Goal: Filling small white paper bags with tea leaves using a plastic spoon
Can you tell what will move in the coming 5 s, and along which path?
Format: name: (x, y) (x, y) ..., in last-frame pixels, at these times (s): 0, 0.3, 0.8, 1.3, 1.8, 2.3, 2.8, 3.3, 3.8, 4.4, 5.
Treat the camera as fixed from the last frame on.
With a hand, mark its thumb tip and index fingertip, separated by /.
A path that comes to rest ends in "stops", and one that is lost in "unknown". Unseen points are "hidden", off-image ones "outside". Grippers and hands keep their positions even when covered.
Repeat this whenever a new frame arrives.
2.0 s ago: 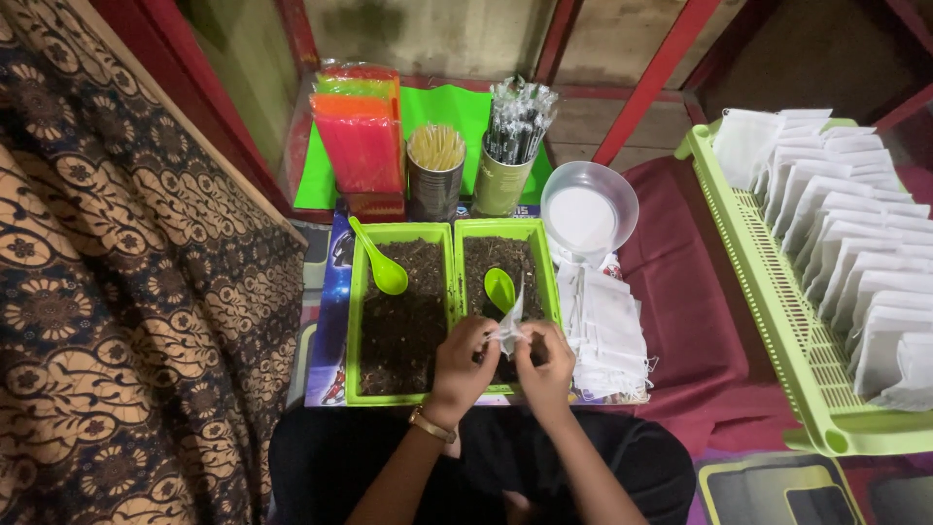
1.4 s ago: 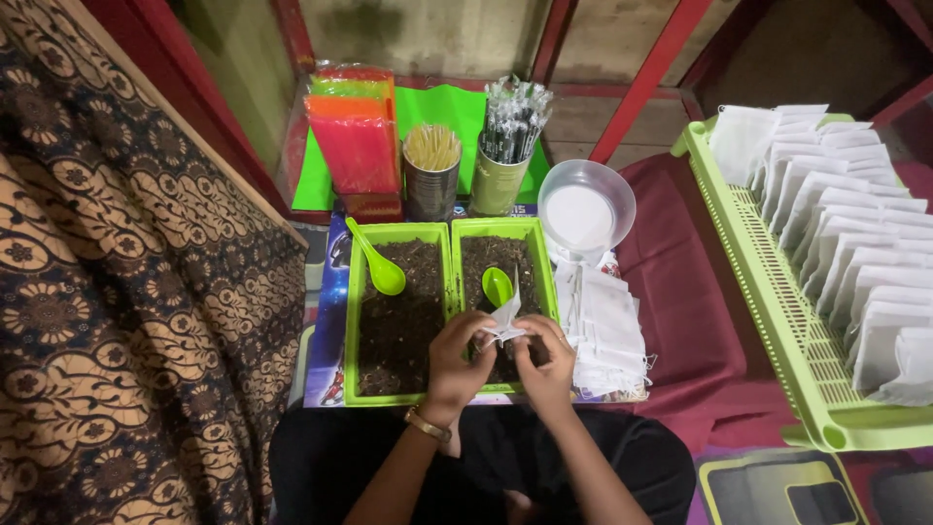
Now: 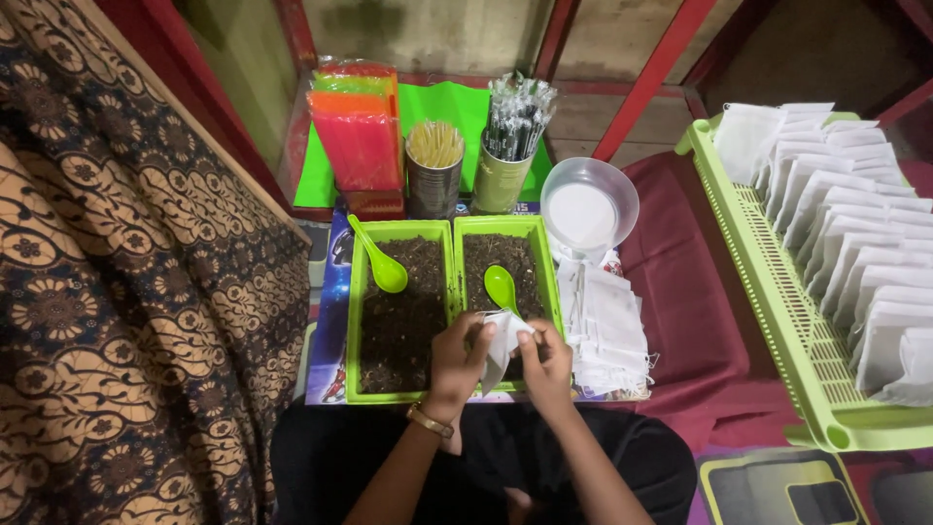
small white paper tea bag: (501, 343) (504, 343) (498, 339) (504, 335) (512, 326) (506, 333) (494, 335) (458, 321) (454, 318) stops
green plastic spoon: (504, 296) (504, 296) (504, 296) (504, 296) (504, 296) (504, 296) (504, 296) (504, 298) (509, 288) (508, 253) (521, 251)
left hand: (491, 325)/(490, 329) (491, 321)/(493, 323) (483, 320)/(485, 319) (482, 323)/(483, 310) (529, 367)/(502, 303) (520, 354)/(509, 299) (510, 339)/(491, 301) (491, 321)/(458, 287) (483, 324)/(451, 286) stops
right hand: (522, 332)/(518, 331) (528, 329)/(525, 322) (516, 331)/(512, 341) (529, 327)/(521, 335) (533, 331)/(524, 327) (531, 332)/(522, 328) (528, 323)/(530, 312) (529, 330)/(531, 321) (536, 301)/(526, 286) (522, 281)/(515, 264) (535, 275)/(530, 257)

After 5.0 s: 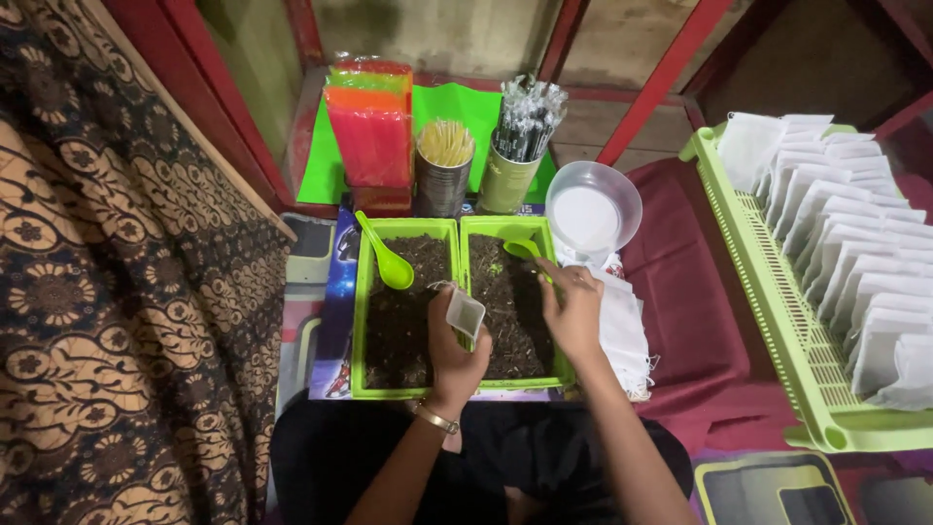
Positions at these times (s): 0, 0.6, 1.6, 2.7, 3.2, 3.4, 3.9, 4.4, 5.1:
green plastic spoon: (531, 255) (509, 280) (517, 300) (550, 321) (536, 322) (545, 311) (525, 348) (519, 330) (529, 354)
left hand: (485, 323)/(455, 283) (483, 330)/(456, 286) (486, 328)/(456, 286) (488, 334)/(464, 285) (504, 331)/(474, 285) (501, 328)/(471, 286) (501, 328)/(469, 284) (492, 322)/(464, 282) (490, 321)/(459, 285)
right hand: (541, 280)/(536, 262) (524, 306)/(515, 291) (532, 320)/(525, 314) (580, 332)/(566, 331) (554, 335)/(549, 334) (585, 321)/(573, 313) (542, 337)/(536, 341) (523, 339)/(529, 336) (550, 338)/(544, 345)

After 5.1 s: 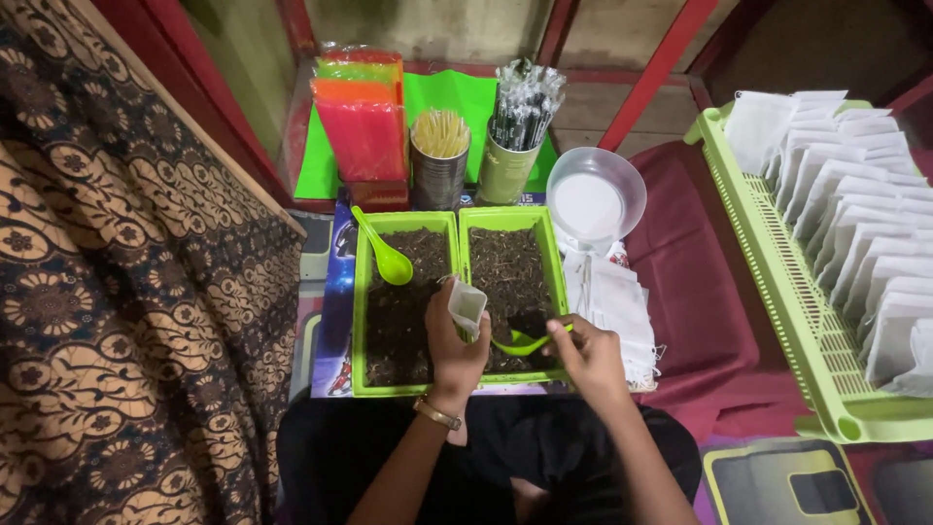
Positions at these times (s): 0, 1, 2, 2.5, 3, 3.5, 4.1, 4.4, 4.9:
small white paper tea bag: (466, 306) (477, 304) (493, 310) (492, 308) (486, 319) (509, 299) (508, 290) (514, 296) (517, 298)
green plastic spoon: (529, 344) (538, 331) (546, 305) (554, 279) (535, 317) (555, 305) stops
left hand: (489, 312)/(457, 276) (491, 321)/(467, 274) (497, 332)/(484, 279) (497, 324)/(486, 280) (479, 327)/(493, 308) (500, 318)/(497, 310) (506, 324)/(501, 314) (513, 330)/(501, 322) (502, 321)/(498, 309)
right hand: (551, 327)/(545, 335) (566, 330)/(556, 329) (585, 337)/(583, 317) (594, 333)/(589, 314) (558, 319)/(570, 295) (530, 314)/(521, 308) (528, 319)/(528, 312) (522, 323)/(524, 323) (538, 318)/(537, 312)

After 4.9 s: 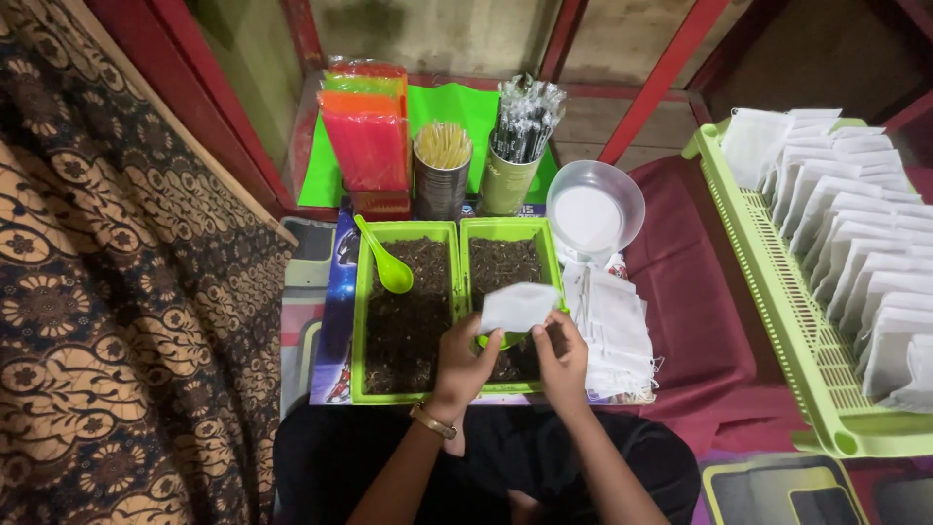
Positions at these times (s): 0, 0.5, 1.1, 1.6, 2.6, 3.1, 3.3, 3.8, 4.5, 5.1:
small white paper tea bag: (518, 308) (525, 321) (529, 317) (525, 313) (528, 333) (530, 326) (537, 336) (527, 330) (525, 333) (523, 325)
left hand: (502, 331)/(499, 318) (505, 331)/(508, 325) (509, 341)/(507, 317) (507, 339)/(505, 331) (501, 332)/(510, 314) (499, 337)/(510, 316) (513, 337)/(515, 323) (513, 338)/(510, 332) (506, 338)/(513, 327) (518, 341)/(521, 325)
right hand: (538, 328)/(538, 321) (518, 336)/(519, 334) (527, 332)/(530, 338) (508, 343)/(513, 334) (514, 343)/(524, 319) (517, 338)/(530, 360) (520, 341)/(525, 330) (521, 339)/(521, 334) (522, 339)/(521, 340) (530, 333)/(524, 332)

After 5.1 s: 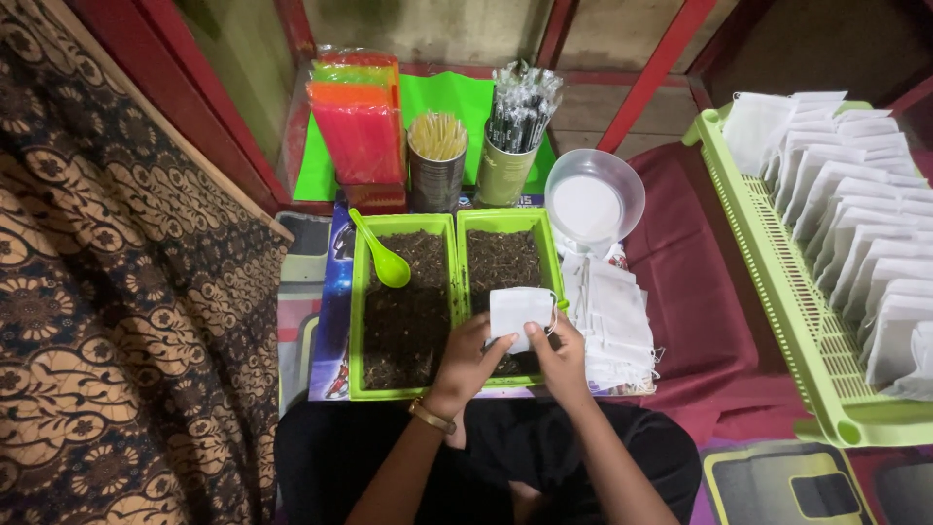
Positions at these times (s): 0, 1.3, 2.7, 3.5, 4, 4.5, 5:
small white paper tea bag: (520, 316) (509, 305) (509, 304) (515, 307) (517, 309) (517, 314) (498, 309)
left hand: (515, 333)/(518, 316) (482, 325)/(496, 313) (507, 326)/(502, 331) (503, 324)/(502, 340) (502, 321)/(504, 333) (492, 320)/(491, 292) (510, 334)/(502, 312)

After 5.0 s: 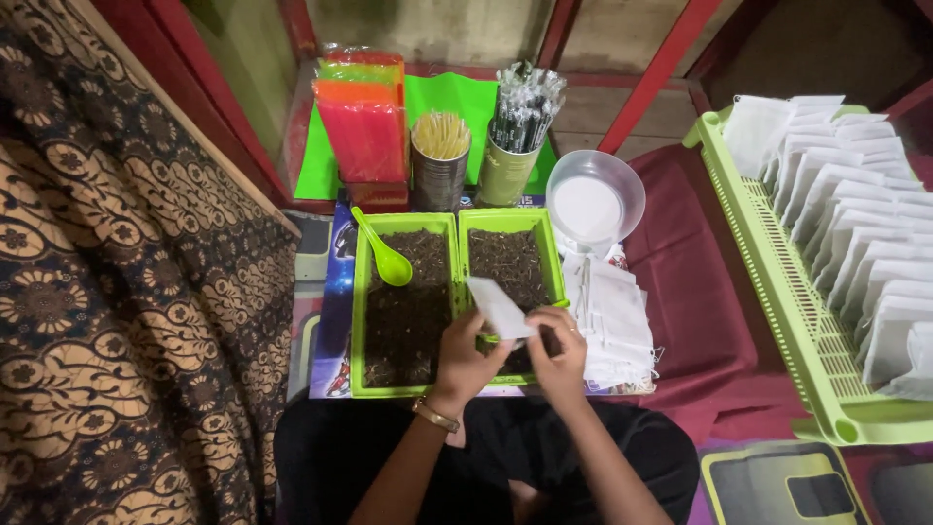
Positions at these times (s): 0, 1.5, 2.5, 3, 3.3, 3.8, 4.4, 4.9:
small white paper tea bag: (500, 309) (505, 303) (518, 327) (516, 322) (515, 320) (519, 327) (511, 331) (512, 331)
left hand: (512, 333)/(504, 312) (492, 322)/(489, 305) (508, 321)/(502, 323) (505, 327)/(498, 326) (509, 329)/(499, 326) (503, 328)/(517, 307) (501, 317)/(500, 311) (508, 323)/(498, 301)
right hand: (527, 326)/(526, 322) (514, 334)/(519, 317) (529, 324)/(525, 316) (527, 327)/(556, 291) (526, 326)/(527, 321) (532, 325)/(528, 323) (530, 332)/(538, 313) (530, 328)/(529, 320)

